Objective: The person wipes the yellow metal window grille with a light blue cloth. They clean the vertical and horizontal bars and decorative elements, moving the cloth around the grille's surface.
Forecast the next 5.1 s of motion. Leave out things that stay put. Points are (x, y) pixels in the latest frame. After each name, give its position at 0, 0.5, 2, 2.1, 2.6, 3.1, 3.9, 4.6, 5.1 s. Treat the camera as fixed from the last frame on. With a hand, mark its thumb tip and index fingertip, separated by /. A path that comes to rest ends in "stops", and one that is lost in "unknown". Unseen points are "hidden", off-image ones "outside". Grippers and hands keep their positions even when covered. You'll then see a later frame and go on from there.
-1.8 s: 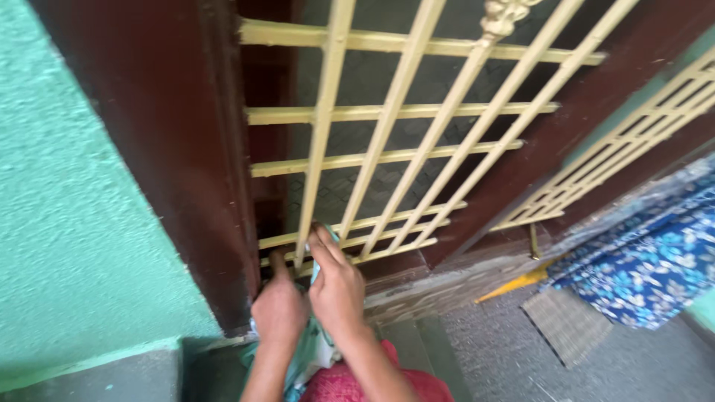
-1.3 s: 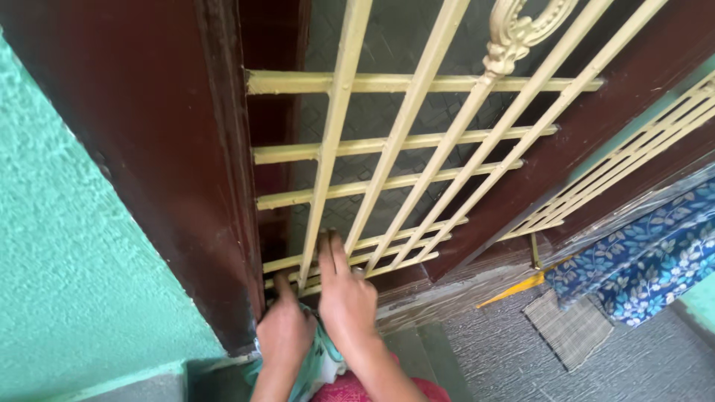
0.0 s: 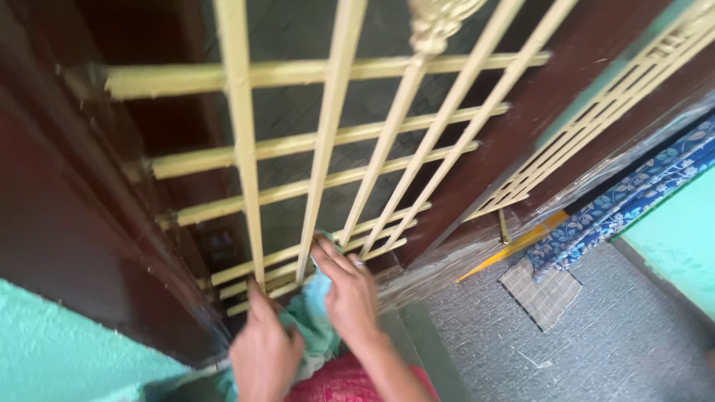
light blue patterned cloth: (312, 324) (341, 319) (347, 308) (356, 299) (352, 292) (351, 299) (344, 304) (353, 306) (357, 291)
left hand: (292, 327)/(246, 278) (326, 282)/(303, 215) (323, 270)/(306, 236) (321, 269)/(304, 237) (323, 270)/(308, 238) (323, 272)/(305, 234) (321, 275)/(308, 239) (319, 273)/(308, 241) (321, 273)/(303, 235)
right hand: (341, 272)/(317, 245) (373, 251)/(362, 225) (387, 272)/(371, 253) (421, 252)/(415, 230) (409, 233)/(398, 211) (410, 257)/(392, 231) (386, 241)/(367, 221) (416, 251)/(410, 238) (441, 220)/(430, 201)

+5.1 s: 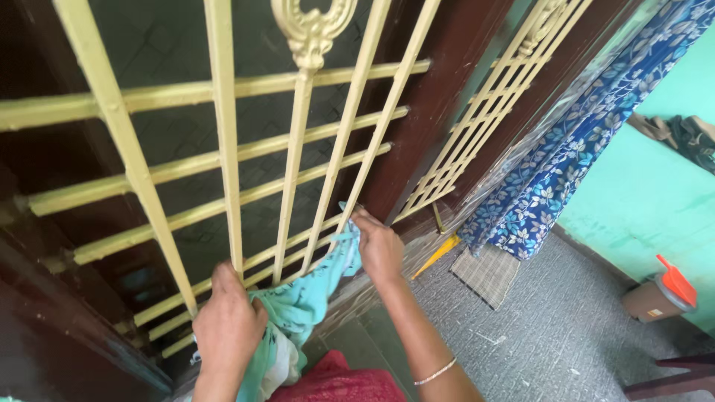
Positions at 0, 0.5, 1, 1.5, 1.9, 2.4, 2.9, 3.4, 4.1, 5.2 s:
light blue patterned cloth: (293, 313) (312, 302) (302, 293) (309, 288) (303, 293) (301, 301) (293, 307) (300, 302) (299, 301) (287, 314)
right hand: (365, 229)/(353, 213) (393, 166)/(387, 148) (382, 170)/(375, 153) (388, 168)/(381, 156) (368, 178)/(365, 156) (366, 221)/(347, 172) (344, 212)/(336, 167) (369, 207)/(349, 172) (353, 201)/(342, 170) (310, 236)/(311, 182)

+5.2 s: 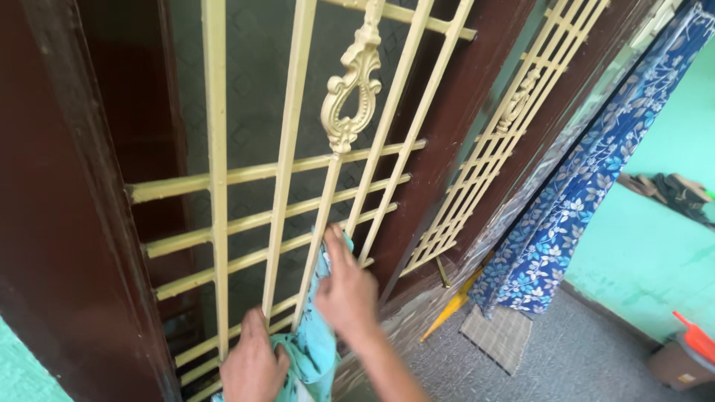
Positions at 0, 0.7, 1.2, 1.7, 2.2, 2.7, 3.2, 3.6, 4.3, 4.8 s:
light blue patterned cloth: (313, 346) (307, 347) (306, 361) (305, 354) (295, 387) (326, 359) (323, 348) (308, 344) (293, 354) (294, 352)
left hand: (280, 346)/(260, 306) (276, 342)/(257, 311) (276, 343)/(255, 309) (271, 353)/(249, 319) (276, 346)/(255, 309) (279, 343)/(254, 306) (275, 349)/(253, 315) (276, 347)/(251, 319) (271, 349)/(250, 317) (272, 353)/(252, 325)
right hand: (333, 271)/(333, 223) (341, 267)/(329, 218) (317, 276)/(323, 219) (340, 250)/(321, 240) (342, 350)/(340, 329) (402, 309)/(391, 309) (392, 273)/(380, 265) (325, 261)/(328, 241) (298, 285)/(281, 243) (304, 291)/(277, 248)

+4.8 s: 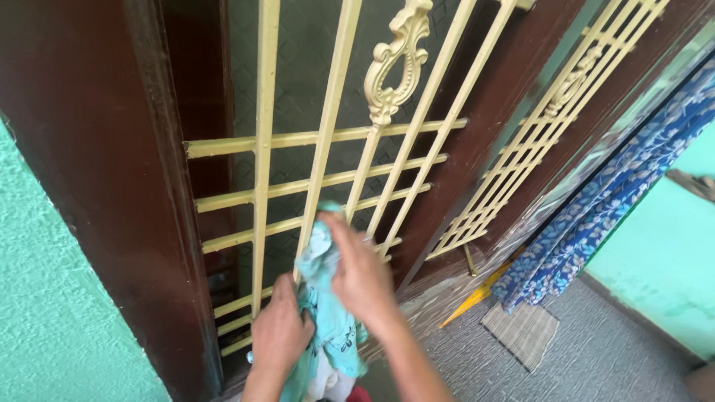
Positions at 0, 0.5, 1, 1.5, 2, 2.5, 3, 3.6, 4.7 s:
light blue patterned cloth: (330, 313) (262, 285) (269, 291) (275, 296) (244, 316) (311, 298) (278, 304) (286, 317) (313, 344)
left hand: (306, 312)/(291, 282) (311, 314)/(292, 281) (312, 309)/(299, 285) (303, 318)/(298, 306) (312, 314)/(295, 289) (313, 309)/(300, 296) (260, 302)/(225, 246) (252, 265)/(238, 207) (322, 253)/(320, 247)
right hand: (348, 256)/(327, 210) (286, 267)/(272, 236) (291, 256)/(275, 231) (284, 263)/(260, 243) (260, 283)/(234, 268) (212, 253)/(207, 211) (297, 221)/(291, 187) (305, 241)/(287, 205) (359, 253)/(355, 245)

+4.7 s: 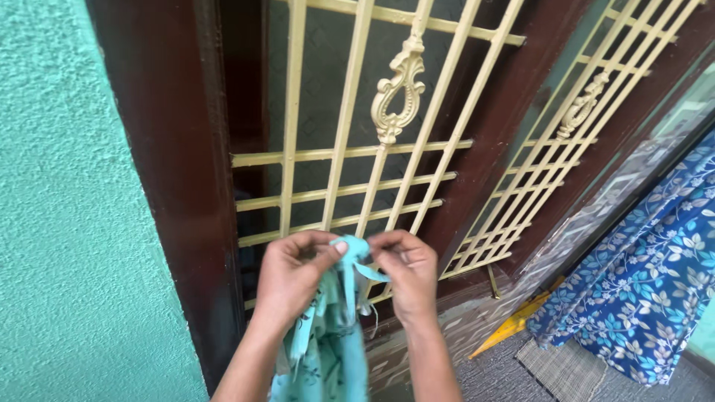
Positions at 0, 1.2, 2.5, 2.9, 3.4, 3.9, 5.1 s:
light blue patterned cloth: (330, 329) (357, 337) (348, 347) (356, 331) (340, 293) (334, 290) (388, 274)
left hand: (343, 244)/(342, 240) (358, 279)/(357, 300) (346, 269)/(359, 277) (315, 243)/(309, 223) (297, 234)/(278, 185) (303, 227)/(283, 176) (367, 208)/(343, 166)
right hand: (377, 251)/(374, 242) (431, 233)/(424, 231) (440, 245)/(441, 237) (396, 245)/(391, 238) (363, 222)/(360, 184) (365, 226)/(359, 184) (403, 191)/(402, 167)

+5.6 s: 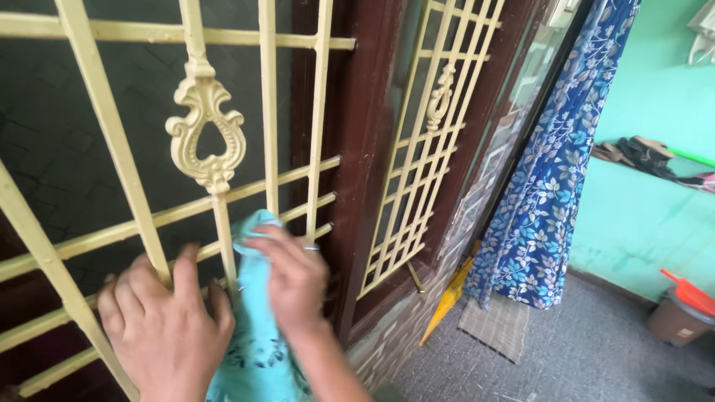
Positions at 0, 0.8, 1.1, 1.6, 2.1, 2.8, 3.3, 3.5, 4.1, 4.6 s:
light blue patterned cloth: (255, 329) (294, 329) (297, 333) (320, 332) (325, 332) (327, 307) (329, 322) (326, 321) (308, 313) (295, 289)
left hand: (209, 286)/(186, 247) (228, 295)/(189, 246) (221, 300)/(190, 248) (217, 307)/(191, 253) (210, 302)/(187, 254) (207, 306)/(190, 252) (206, 311)/(185, 254) (209, 317)/(189, 257) (218, 319)/(185, 263) (217, 321)/(188, 271)
right hand: (278, 254)/(258, 237) (301, 245)/(283, 221) (305, 232)/(284, 213) (332, 215)/(328, 190) (341, 215)/(331, 195) (343, 184)/(333, 165) (340, 174)/(333, 166) (343, 182)/(333, 161) (314, 136)/(320, 148) (345, 74)/(340, 81)

